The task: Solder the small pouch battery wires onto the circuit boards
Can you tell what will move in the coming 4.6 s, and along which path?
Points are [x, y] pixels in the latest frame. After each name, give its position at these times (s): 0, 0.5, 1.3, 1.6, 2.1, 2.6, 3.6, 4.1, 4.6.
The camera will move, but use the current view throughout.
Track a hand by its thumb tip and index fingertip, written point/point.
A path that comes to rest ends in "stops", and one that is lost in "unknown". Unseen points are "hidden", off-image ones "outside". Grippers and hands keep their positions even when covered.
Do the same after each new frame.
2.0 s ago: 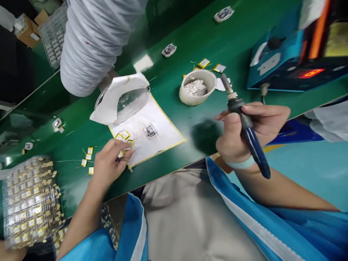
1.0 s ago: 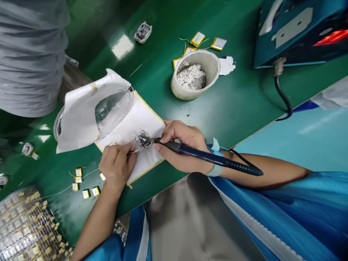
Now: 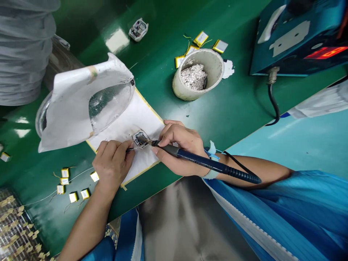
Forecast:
metal tweezers: [132, 149] [143, 171] [123, 175] [108, 157] [109, 157] [111, 155] [110, 155] [110, 152] [108, 158]
thin solder wire: [79, 175] [74, 185] [54, 193] stops
left hand: [129, 146]/[132, 143] [137, 164]/[138, 162] [114, 160]/[126, 150] [112, 155]/[119, 145] [128, 145]/[124, 142] [131, 143]/[129, 140] [131, 142]/[129, 139] [130, 141]/[128, 139] [132, 150]/[130, 149]
right hand: [154, 147]/[165, 148] [157, 144]/[170, 146] [160, 142]/[172, 145] [158, 142]/[169, 144] [155, 144]/[166, 146] [157, 145]/[167, 147] [157, 143]/[167, 147] [155, 146]/[163, 147] [158, 143]/[168, 146]

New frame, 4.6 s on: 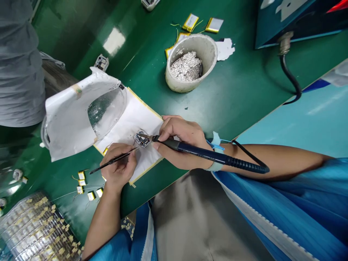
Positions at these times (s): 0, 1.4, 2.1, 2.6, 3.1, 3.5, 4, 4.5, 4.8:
blue soldering iron: [198, 152] [198, 149] [202, 156] [191, 150] [205, 155] [198, 150] [196, 146] [281, 120] [234, 149]
metal tweezers: [113, 160] [108, 147] hidden hidden hidden hidden [138, 148] [113, 193] [129, 188]
circuit board in white casing: [142, 138] [142, 138] [94, 175] [27, 163] stops
circuit board in white casing: [101, 63] [101, 63] hidden hidden hidden [134, 157] [137, 142] [143, 141] [143, 141]
small yellow-edged pouch battery: hidden hidden [104, 169] [19, 165] stops
thin solder wire: [72, 192] [72, 192] [72, 192] [72, 192] [72, 192] [72, 192] [72, 192] [72, 192] [89, 192]
left hand: [134, 151]/[131, 149] [130, 138]/[124, 137] [100, 174]/[91, 168] [76, 119]/[65, 113] unknown
right hand: [155, 141]/[164, 143] [156, 137]/[167, 139] [155, 138]/[163, 141] [153, 138]/[163, 142] [155, 139]/[165, 142] [157, 141]/[167, 142] [157, 136]/[168, 135] [238, 106]/[248, 98] [186, 132]/[194, 128]

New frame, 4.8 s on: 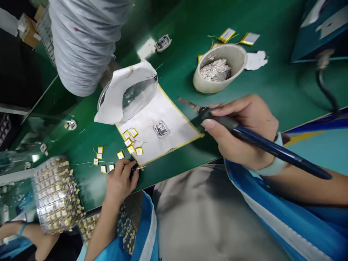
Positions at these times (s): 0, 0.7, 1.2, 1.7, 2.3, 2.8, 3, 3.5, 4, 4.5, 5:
blue soldering iron: [247, 136] [214, 136] [213, 138] [212, 139] [209, 139] [213, 140] [214, 141] [217, 137] [216, 138] [217, 140] [214, 142]
metal tweezers: [138, 168] [150, 138] [152, 138] [153, 138] [125, 145] [131, 139] [128, 142] [139, 139] [132, 139] [137, 134] [137, 135]
small yellow-edged pouch battery: [139, 151] [139, 151] [139, 151] [139, 151] [139, 151] [138, 150] [140, 150] [148, 135] [151, 133] hidden hidden
thin solder wire: [106, 161] [108, 150] [112, 151] [112, 152] [90, 159] stops
left hand: [135, 168]/[135, 162] [151, 133]/[153, 130] [153, 133]/[153, 132] [153, 133]/[153, 132] [134, 142]/[134, 138] [133, 138]/[134, 133] [135, 136]/[136, 129] [145, 133]/[144, 131] [149, 131]/[146, 128] [153, 130]/[152, 126] [153, 130]/[152, 127]
right hand: [205, 118]/[214, 116] [174, 125]/[184, 127] [173, 129]/[182, 130] [172, 131]/[181, 132] [172, 129]/[183, 129] [174, 126]/[184, 127] [175, 125]/[185, 125] [175, 123]/[184, 123] [175, 126]/[184, 127] [176, 128]/[184, 129] [176, 130]/[181, 131]

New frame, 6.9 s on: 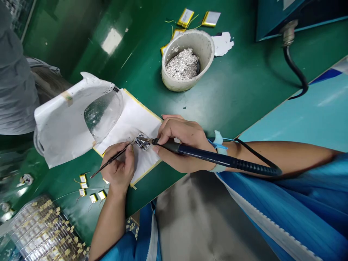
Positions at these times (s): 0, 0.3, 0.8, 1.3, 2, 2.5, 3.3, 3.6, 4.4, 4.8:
blue soldering iron: [202, 154] [202, 154] [202, 155] [199, 157] [202, 155] [201, 156] [204, 151] [207, 155] [191, 150] [198, 152]
metal tweezers: [113, 159] [112, 159] [115, 161] [117, 160] [116, 164] [116, 161] [109, 168] [147, 158] [124, 166] [115, 169]
circuit board in white casing: [142, 142] [142, 142] [142, 142] [142, 142] [142, 142] [142, 142] [142, 142] [140, 152] [26, 152] [26, 152]
circuit board in white casing: hidden hidden hidden hidden hidden hidden hidden hidden [72, 127] [116, 168]
left hand: [129, 147]/[125, 145] [129, 146]/[123, 146] [132, 147]/[129, 147] [132, 147]/[130, 147] [134, 149]/[130, 149] [132, 147]/[128, 146] [122, 155]/[122, 149] [144, 161]/[140, 151] [76, 131]/[72, 125] [118, 167]/[112, 159]

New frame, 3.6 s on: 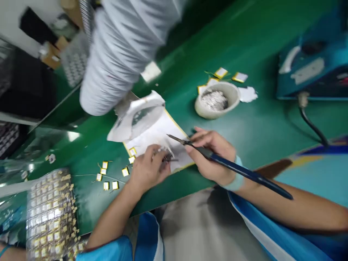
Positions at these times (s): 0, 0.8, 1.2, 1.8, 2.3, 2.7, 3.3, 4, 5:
blue soldering iron: [226, 164] [212, 160] [218, 161] [288, 149] [228, 169] [217, 162] [214, 163] [214, 163] [213, 159]
metal tweezers: [167, 160] [145, 162] [136, 163] [137, 173] [137, 184] [155, 157] [157, 155] [165, 172] [143, 154]
circuit board in white casing: [164, 154] [78, 130] stops
circuit board in white casing: hidden [113, 121] [138, 161] [165, 146] stops
small yellow-edged pouch battery: hidden [143, 168] [143, 168] [143, 168] [143, 168] hidden hidden hidden [156, 153]
thin solder wire: [101, 175] [101, 175] [101, 175] [101, 175] [103, 173] [117, 167] [120, 163] [118, 166] [100, 169]
left hand: [164, 163]/[163, 153] [115, 125]/[112, 120] [139, 161]/[136, 154] [140, 174]/[142, 170] [134, 179]/[134, 177] [155, 153]/[158, 149] [156, 151]/[157, 149] [158, 163]/[160, 161] [151, 150]/[150, 148]
right hand: [184, 146]/[193, 149] [179, 146]/[185, 148] [181, 146]/[189, 147] [248, 125]/[259, 125] [180, 154]/[186, 150] [177, 148]/[188, 151] [175, 149]/[185, 152] [176, 150]/[186, 152] [182, 148]/[185, 145]

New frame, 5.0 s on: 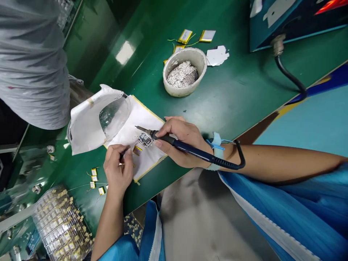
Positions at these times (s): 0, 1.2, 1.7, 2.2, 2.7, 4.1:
left hand: [129, 150]/[129, 147] [136, 145]/[132, 143] [137, 146]/[132, 146] [136, 144]/[131, 143] stops
right hand: [153, 142]/[158, 138] [155, 144]/[161, 146] stops

